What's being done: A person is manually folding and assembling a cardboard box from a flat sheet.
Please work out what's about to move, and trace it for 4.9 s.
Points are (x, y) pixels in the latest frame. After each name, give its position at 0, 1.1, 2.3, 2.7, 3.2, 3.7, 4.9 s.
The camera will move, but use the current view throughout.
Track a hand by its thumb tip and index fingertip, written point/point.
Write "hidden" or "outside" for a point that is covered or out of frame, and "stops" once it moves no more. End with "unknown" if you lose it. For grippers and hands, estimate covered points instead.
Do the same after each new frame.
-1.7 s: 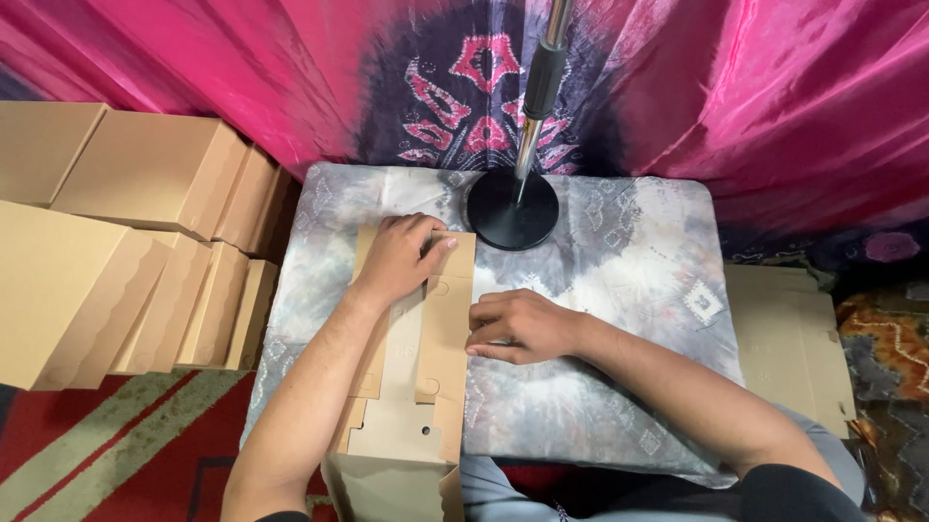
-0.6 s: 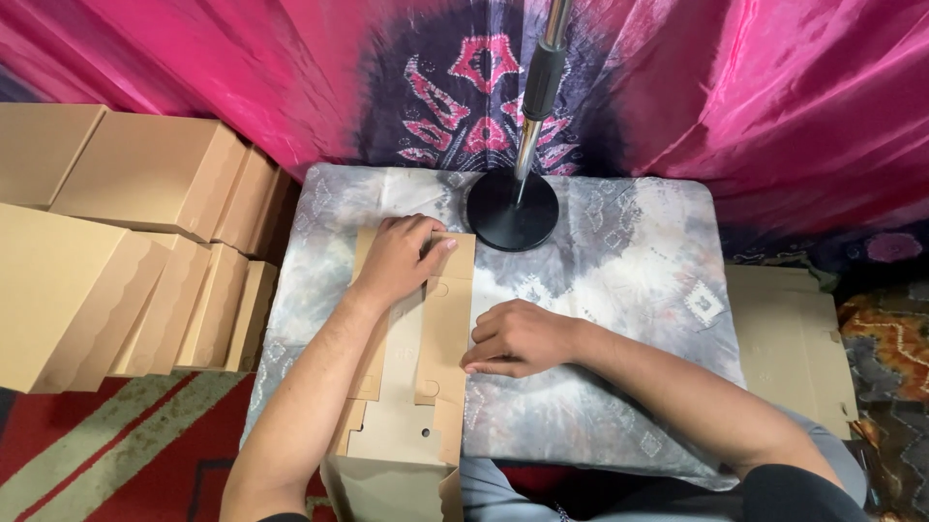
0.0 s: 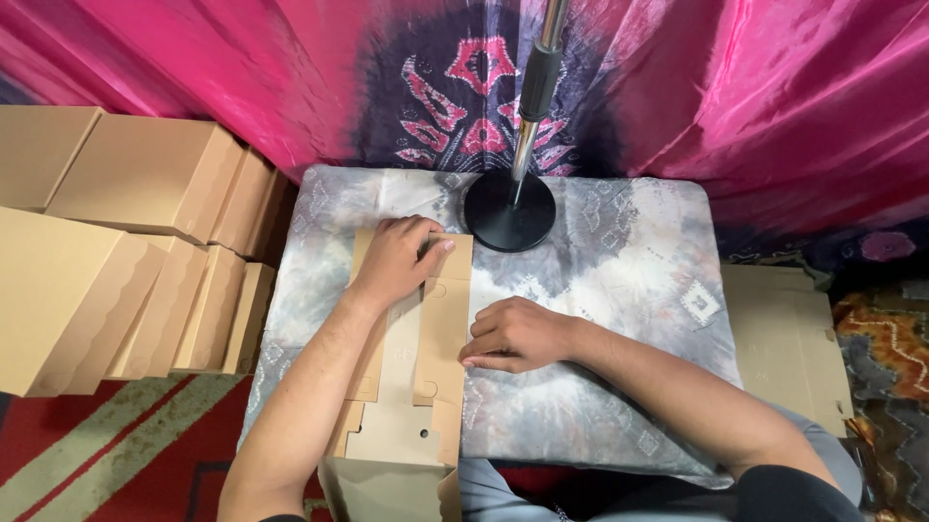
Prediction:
right hand: (464, 364)/(463, 363) (463, 365)/(465, 363) (467, 380)/(462, 378) (467, 377)/(461, 372) (465, 363)/(459, 360) (469, 322)/(463, 312) (473, 332)/(465, 326)

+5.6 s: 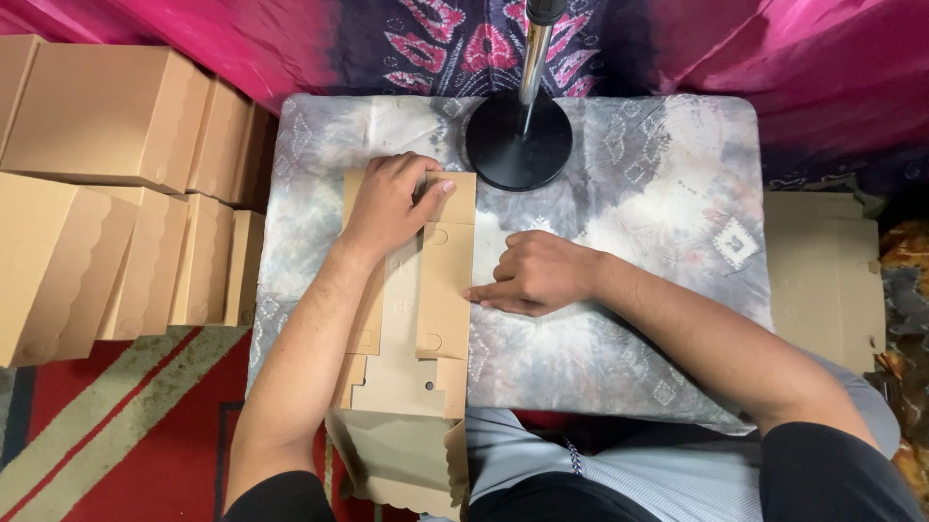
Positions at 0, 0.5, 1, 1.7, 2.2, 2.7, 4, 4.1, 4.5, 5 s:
right hand: (483, 301)/(471, 297) (481, 294)/(469, 290) (480, 290)/(468, 284) (472, 310)/(463, 303) (480, 276)/(467, 268) (483, 238)/(468, 217) (467, 370)/(462, 360) (474, 347)/(463, 336) (472, 353)/(465, 344) (468, 348)/(480, 337)

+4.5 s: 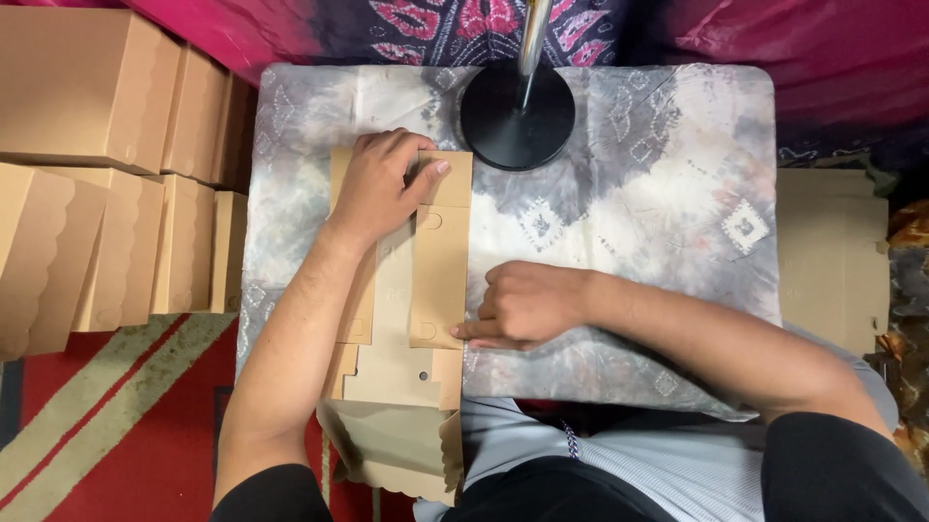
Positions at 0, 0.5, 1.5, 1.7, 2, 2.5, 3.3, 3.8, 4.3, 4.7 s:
brown die-cut cardboard box blank: (398, 313) (399, 314) (396, 314) (395, 316) (397, 318) (397, 322) (494, 348) (508, 313) (502, 338) (515, 309)
left hand: (445, 166)/(432, 151) (447, 165)/(434, 150) (446, 174)/(432, 151) (445, 174)/(432, 151) (446, 174)/(432, 150) (445, 168)/(435, 156) (508, 338)/(511, 293) (507, 410)/(514, 339) (536, 485)/(525, 425) (550, 412)/(573, 285)
right hand: (469, 345)/(461, 335) (464, 340)/(477, 327) (475, 224)/(464, 193) (476, 210)/(470, 172) (481, 200)/(471, 161) (481, 207)/(471, 163) (677, 262)/(664, 245) (674, 343)/(673, 331) (674, 371)/(706, 293) (728, 339)/(685, 372)

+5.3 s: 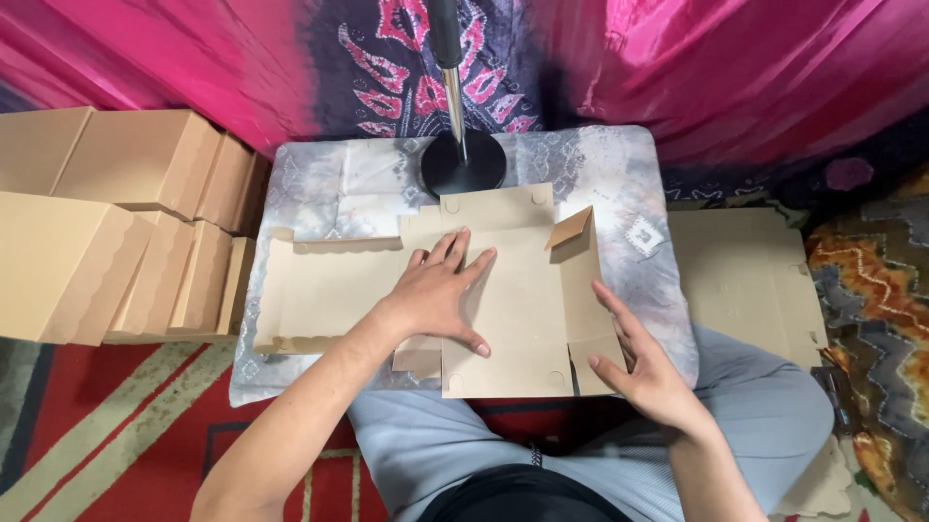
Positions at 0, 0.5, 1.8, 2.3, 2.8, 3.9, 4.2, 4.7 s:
brown die-cut cardboard box blank: (450, 293) (394, 340) (383, 329) (373, 353) (367, 379) (369, 391) (365, 379) (337, 335)
left hand: (494, 361)/(492, 251) (450, 377)/(459, 266) (464, 319)/(472, 243) (438, 316)/(423, 267) (413, 234)/(385, 192) (421, 229)/(393, 231) (402, 215)/(390, 224) (380, 169)/(369, 188)
right hand: (599, 358)/(600, 280) (547, 350)/(533, 281) (491, 360)/(487, 308) (467, 370)/(463, 320) (415, 325)/(411, 277) (418, 299)/(417, 285) (410, 290)/(406, 268) (375, 261)/(375, 221)

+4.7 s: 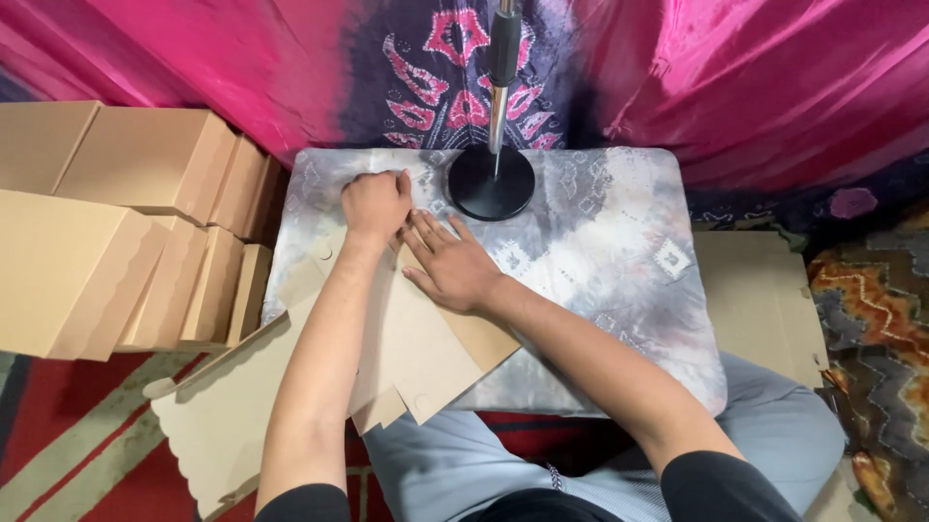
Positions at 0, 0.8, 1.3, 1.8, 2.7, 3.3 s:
right hand: (403, 271)/(402, 229) (402, 269)/(400, 234) (407, 271)/(401, 236) (404, 270)/(394, 238) (413, 278)/(407, 240) (474, 330)/(459, 290)

